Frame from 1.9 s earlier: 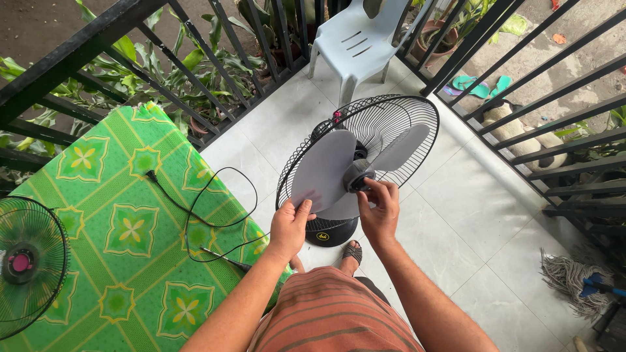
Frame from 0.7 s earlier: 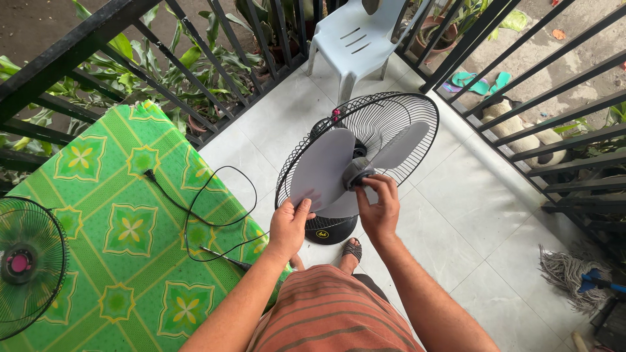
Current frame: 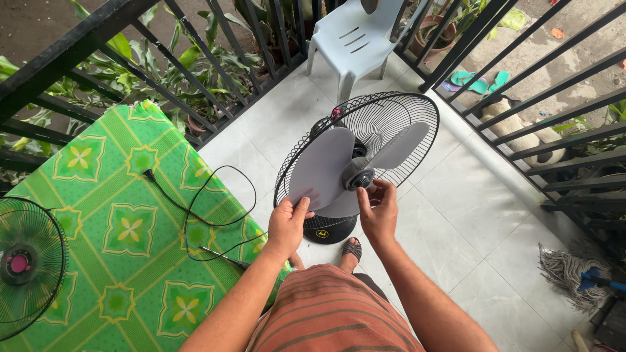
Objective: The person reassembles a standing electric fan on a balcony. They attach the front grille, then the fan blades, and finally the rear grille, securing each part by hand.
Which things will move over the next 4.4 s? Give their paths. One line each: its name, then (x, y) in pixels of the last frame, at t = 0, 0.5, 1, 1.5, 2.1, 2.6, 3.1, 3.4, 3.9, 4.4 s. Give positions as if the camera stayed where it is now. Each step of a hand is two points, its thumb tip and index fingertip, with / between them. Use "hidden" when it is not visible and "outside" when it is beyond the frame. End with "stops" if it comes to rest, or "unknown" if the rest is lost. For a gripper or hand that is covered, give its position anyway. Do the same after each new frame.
right hand: (359, 189)/(374, 182) (356, 189)/(362, 178) (358, 183)/(370, 187) (360, 184)/(371, 189) (357, 186)/(374, 186) (353, 189)/(373, 181) (356, 189)/(370, 184) (362, 183)/(362, 190) (355, 190)/(375, 185) (356, 189)/(371, 184)

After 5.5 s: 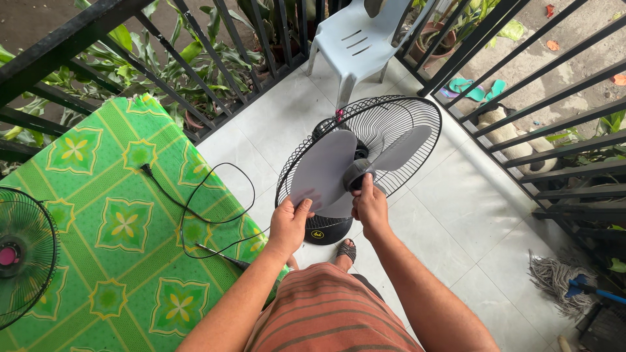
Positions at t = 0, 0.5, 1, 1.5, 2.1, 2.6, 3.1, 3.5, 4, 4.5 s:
front wire grille with pink badge: (10, 256) (10, 256) (10, 256) (10, 256) (10, 256) (10, 256) (10, 256) (10, 256) (8, 248) (43, 262)
left hand: (309, 199)/(313, 193) (307, 199)/(312, 193) (310, 202)/(314, 195) (308, 200)/(313, 192) (308, 199)/(310, 192) (282, 242)/(285, 233) (181, 287)/(187, 277) (67, 308)/(65, 303) (47, 306)/(30, 291) (76, 310)/(64, 300)
right hand: (369, 175)/(356, 194) (355, 185)/(368, 196) (368, 174)/(357, 192) (355, 182)/(366, 192) (355, 185)/(369, 191) (329, 229)/(337, 232) (246, 272)/(249, 267) (174, 293)/(180, 288) (238, 283)/(244, 280) (234, 294)/(241, 289)

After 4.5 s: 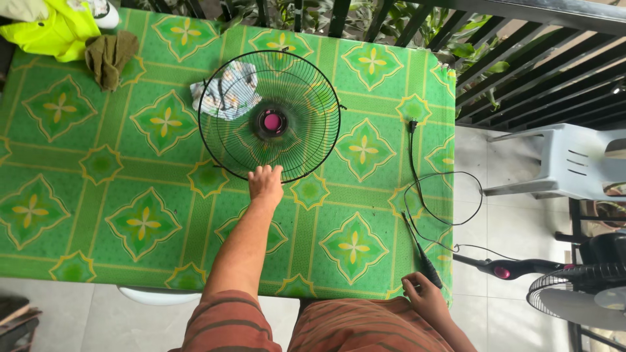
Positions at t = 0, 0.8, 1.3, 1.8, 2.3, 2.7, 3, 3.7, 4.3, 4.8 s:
front wire grille with pink badge: (271, 118) (321, 118) (452, 295) outside (573, 338) (590, 320) (594, 306) (570, 290) (567, 288) (569, 285)
left hand: (283, 181)/(281, 165) (297, 177)/(300, 158) (492, 340)/(527, 311) outside (552, 290)/(542, 262) (560, 300)/(555, 265) (576, 306)/(569, 268) (577, 304)/(565, 268) (567, 297)/(563, 265) (577, 300)/(577, 270)
right hand: (404, 283)/(405, 281) (419, 279)/(420, 273) outside/(553, 319) outside outside outside outside outside outside outside

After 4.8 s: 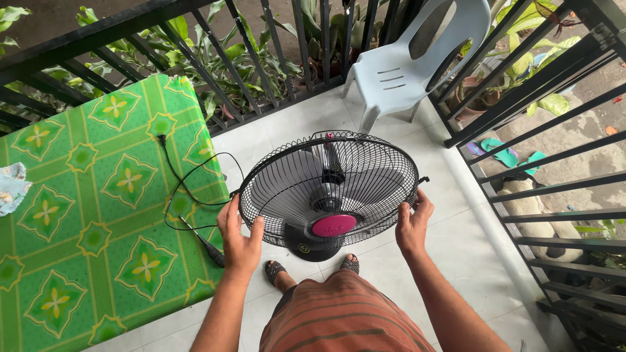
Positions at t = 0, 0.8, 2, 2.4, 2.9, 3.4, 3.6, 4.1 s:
left hand: (261, 220)/(237, 197) (274, 219)/(229, 191) (276, 211)/(232, 177) (228, 183)/(255, 181) (232, 182)/(258, 178) (229, 188)/(249, 180) (247, 188)/(239, 169) (340, 200)/(306, 137)
right hand: (402, 202)/(416, 190) (403, 195)/(426, 172) (400, 196)/(416, 171) (406, 193)/(413, 175) (395, 200)/(410, 175) (405, 206)/(408, 178) (423, 201)/(403, 193) (392, 208)/(359, 221)

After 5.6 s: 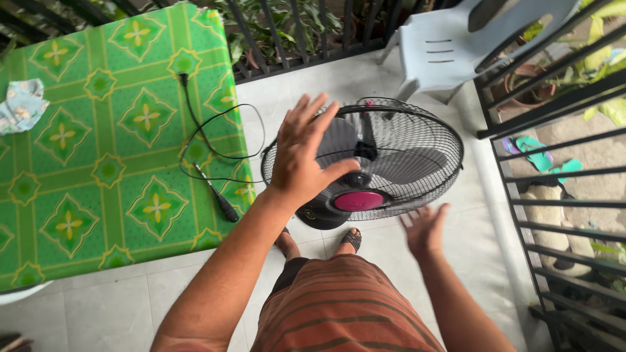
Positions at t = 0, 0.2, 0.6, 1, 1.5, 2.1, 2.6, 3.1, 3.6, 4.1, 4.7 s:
front wire grille with pink badge: (362, 171) (362, 170) (362, 170) (362, 169) (362, 170) (359, 171) (361, 171) (351, 187) (337, 213) (336, 214) (322, 211)
black standing fan with grey blades: (365, 154) (364, 155) (365, 155) (365, 154) (365, 155) (363, 155) (366, 156) (357, 167) (342, 180) (337, 181) (320, 181)
left hand: (355, 164)/(330, 107) (276, 159)/(254, 135) (286, 202)/(293, 202) (304, 200)/(306, 200) (326, 217)/(302, 194) (322, 216)/(311, 197) (255, 184)/(262, 170) (266, 150)/(268, 141) (253, 178)/(254, 166) (260, 178)/(262, 160) (256, 185)/(254, 160)
right hand: (451, 202)/(418, 194) (476, 191)/(451, 172) (475, 172)/(453, 146) (473, 164)/(452, 149) (475, 167)/(453, 149) (471, 169)/(451, 154) (474, 170)/(463, 148) (433, 200)/(449, 166) (411, 231)/(438, 184) (412, 230)/(443, 187) (437, 221)/(462, 195)

